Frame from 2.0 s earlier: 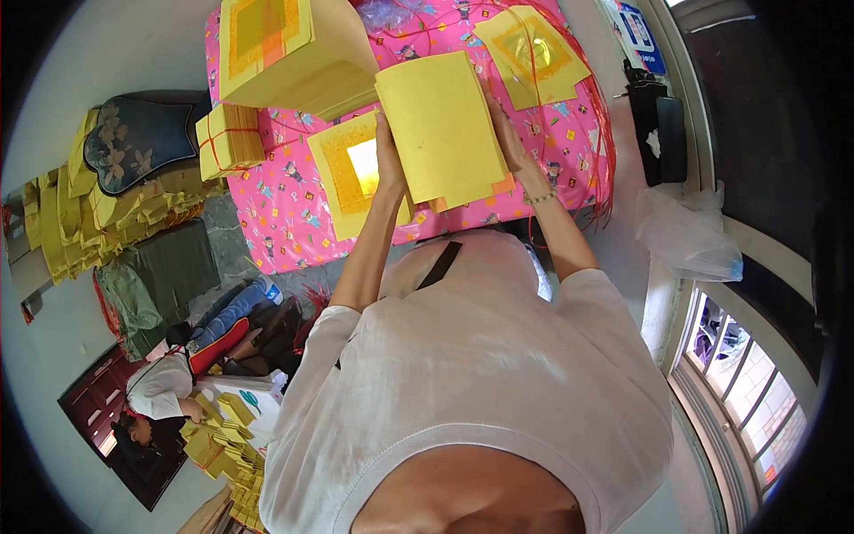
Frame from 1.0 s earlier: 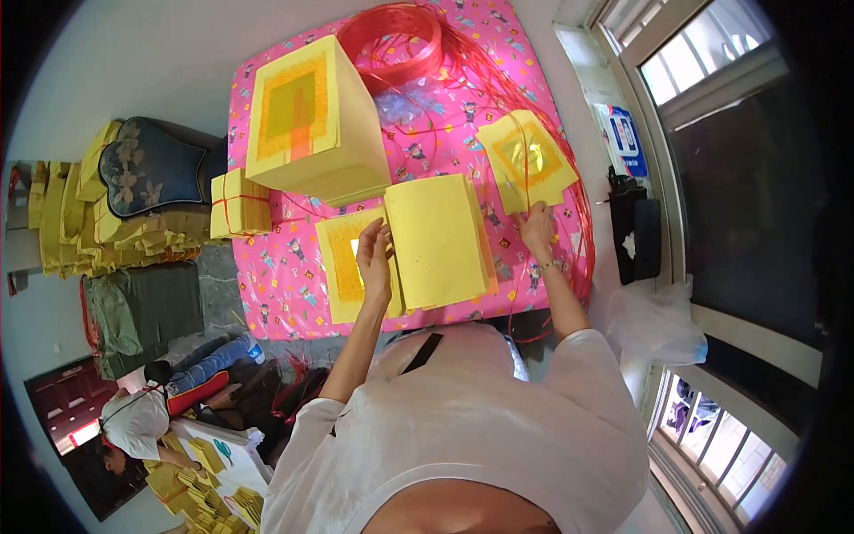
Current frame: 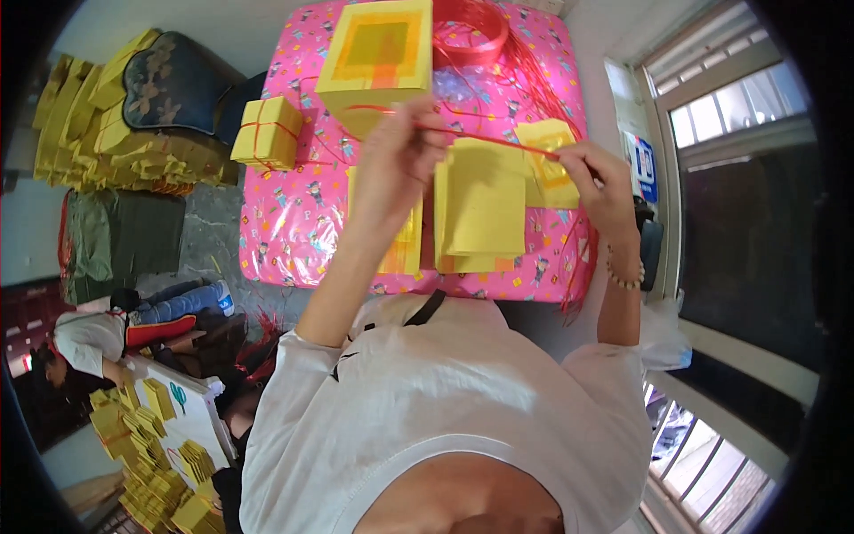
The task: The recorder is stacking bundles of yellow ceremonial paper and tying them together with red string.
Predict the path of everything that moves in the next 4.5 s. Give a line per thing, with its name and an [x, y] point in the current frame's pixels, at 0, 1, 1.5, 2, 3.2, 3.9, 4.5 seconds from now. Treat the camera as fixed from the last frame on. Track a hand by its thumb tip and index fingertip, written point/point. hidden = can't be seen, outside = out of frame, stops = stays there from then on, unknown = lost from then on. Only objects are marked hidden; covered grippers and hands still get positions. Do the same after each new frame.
stack of folded yellow paper: [482, 200] [482, 200] [482, 200] [465, 215] [440, 216] [456, 235] [494, 222]
red plastic string: [480, 136] [491, 175] [477, 209] [463, 223] [445, 226] [456, 252] [560, 173]
left hand: [391, 108]/[432, 102] [430, 154]/[450, 146] [395, 185]/[409, 180] [411, 201]/[422, 206] [411, 211]/[424, 210] [422, 220]/[435, 215] [433, 164]/[454, 159]
right hand: [561, 162]/[558, 156] [573, 187]/[554, 176] [572, 213]/[555, 209] [512, 211]/[502, 221] [499, 208]/[498, 215] [507, 207]/[496, 209] [549, 181]/[536, 180]

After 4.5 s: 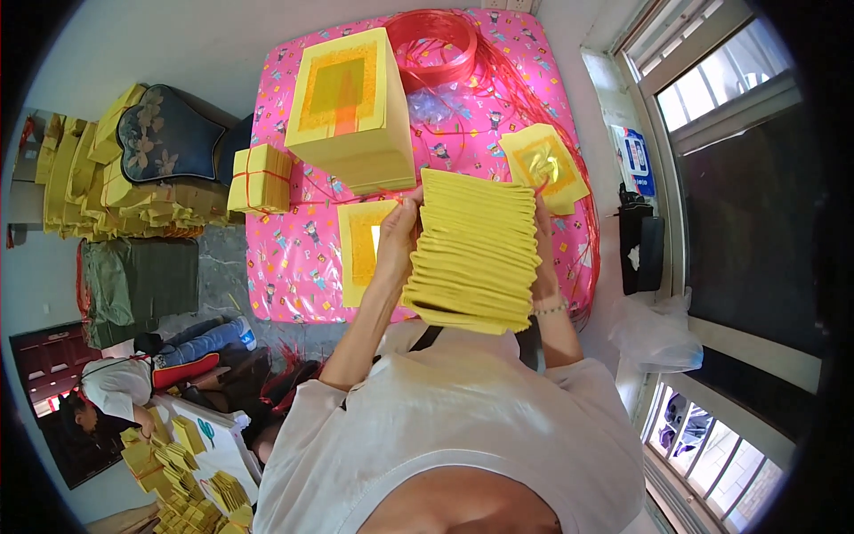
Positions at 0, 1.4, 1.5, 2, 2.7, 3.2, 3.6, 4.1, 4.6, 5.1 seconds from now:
stack of folded yellow paper: [475, 251] [456, 230] [459, 229] [456, 229] [458, 234] [453, 229] [464, 227] [465, 226] [462, 223] [458, 220]
red plastic string: [540, 188] [452, 182] [457, 180] [467, 191] [468, 194] [466, 188] [454, 183] [467, 177] [469, 187] [465, 200]
left hand: [408, 200]/[431, 189] [468, 202]/[464, 190] [469, 198]/[468, 189] [461, 186]/[470, 194] [463, 188]/[475, 196] [462, 182]/[476, 195] [453, 180]/[473, 191] [466, 178]/[477, 190] [457, 201]/[465, 195] [450, 227]/[459, 219]
right hand: [530, 197]/[516, 198] [463, 198]/[462, 194] [466, 196]/[464, 191] [483, 219]/[502, 222] [483, 220]/[497, 225] [477, 238]/[491, 215] [489, 221]/[488, 198] [476, 165]/[469, 165] [482, 171]/[490, 174] [482, 168]/[488, 173]

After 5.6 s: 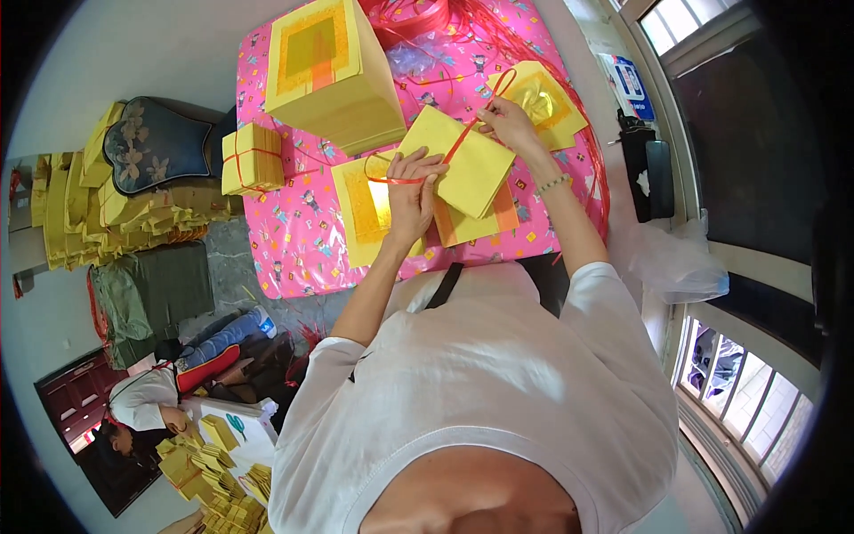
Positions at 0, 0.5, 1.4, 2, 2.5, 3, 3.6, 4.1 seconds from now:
red plastic string: [458, 143] [447, 159] [443, 160] [437, 165] [440, 154] [455, 163] [457, 169] [459, 175]
left hand: [437, 173]/[445, 168] [424, 165]/[435, 166] [411, 125]/[415, 125] [400, 128]/[404, 138] [380, 150]/[393, 148] [397, 142]/[406, 139] [412, 135]/[419, 127] [411, 144]/[415, 134]
right hand: [477, 112]/[483, 117] [527, 158]/[524, 161] [514, 201]/[513, 205] [496, 190]/[494, 192] [522, 166]/[518, 160] [528, 153]/[527, 154] [525, 142]/[516, 144] [522, 144]/[513, 145]

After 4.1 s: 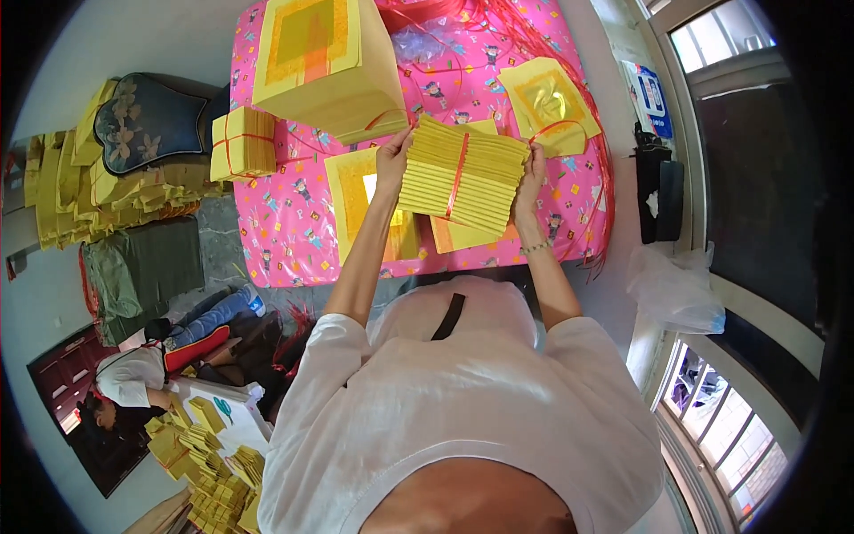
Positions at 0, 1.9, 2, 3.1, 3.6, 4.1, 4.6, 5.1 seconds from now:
red plastic string: [459, 174] [474, 154] [473, 155] [484, 174] [473, 175] [476, 179] [479, 178] [481, 173]
left hand: [410, 136]/[415, 125] [503, 179]/[503, 179] [501, 175]/[503, 178] [476, 178]/[483, 167] [454, 177]/[461, 170] [473, 162]/[489, 161] [474, 160]/[473, 164] [484, 169]/[483, 169]
right hand: [529, 146]/[520, 146] [484, 160]/[484, 149] [489, 162]/[488, 150] [495, 171]/[487, 162] [512, 180]/[520, 177] [514, 187]/[521, 186] [517, 186]/[522, 183] [496, 168]/[503, 164]

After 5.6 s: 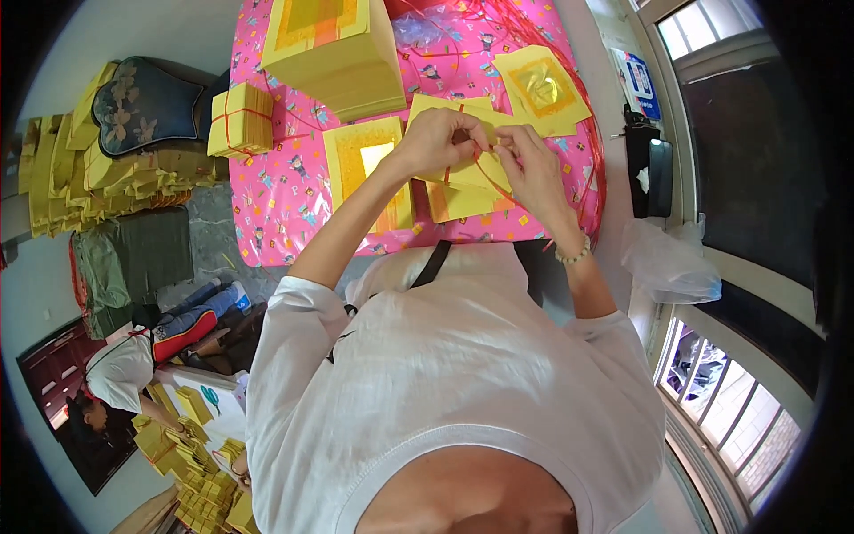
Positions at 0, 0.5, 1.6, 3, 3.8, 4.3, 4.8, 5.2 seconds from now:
red plastic string: [475, 154] [476, 151] [461, 146] [443, 149] stops
left hand: [470, 149]/[482, 148] [479, 146]/[482, 137] [448, 155]/[445, 150] [426, 185]/[384, 156] [418, 153]/[387, 146] [424, 154]/[398, 142] [430, 158]/[401, 142] [429, 152]/[388, 138]
right hand: [496, 152]/[500, 144] [494, 137]/[489, 127] [500, 147]/[505, 142] [484, 192]/[514, 160] [491, 159]/[507, 141] [492, 160]/[500, 141] [493, 161]/[499, 143] [489, 153]/[492, 141]

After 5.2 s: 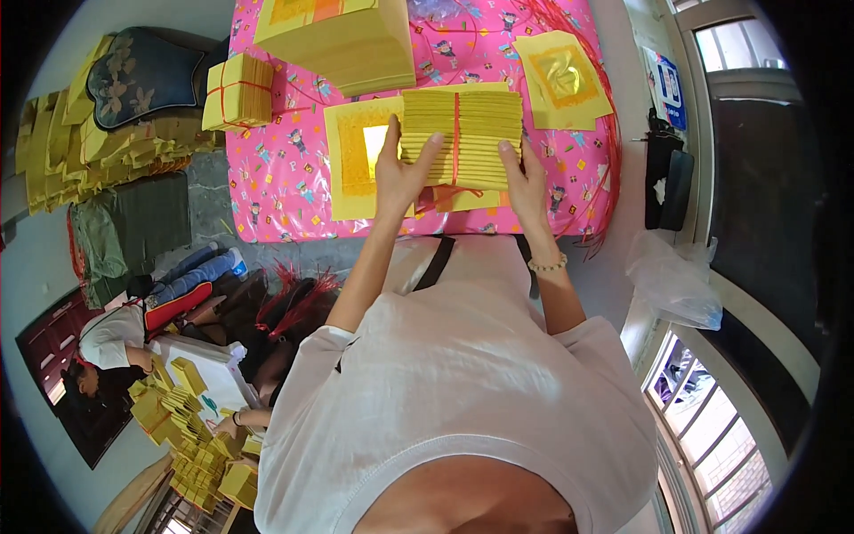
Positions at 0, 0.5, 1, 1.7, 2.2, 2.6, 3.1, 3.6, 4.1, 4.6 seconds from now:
red plastic string: [456, 139] [452, 191] [448, 193] [454, 142] [457, 142] [461, 142] [461, 141] [460, 140] stops
left hand: [439, 139]/[396, 118] [505, 132]/[507, 88] [504, 133]/[509, 95] [413, 177]/[402, 161] [413, 177]/[398, 163] [416, 177]/[403, 165] [423, 149]/[404, 140] [425, 148]/[403, 139] [419, 157]/[397, 144] [421, 162]/[397, 147]
right hand: [503, 145]/[507, 131] [503, 152]/[514, 148] [501, 155]/[516, 146] [514, 181]/[516, 164] [518, 180]/[521, 163] [518, 180]/[519, 167] [514, 161]/[520, 139] [514, 147]/[514, 138] [522, 159]/[527, 140] [519, 174]/[520, 152]

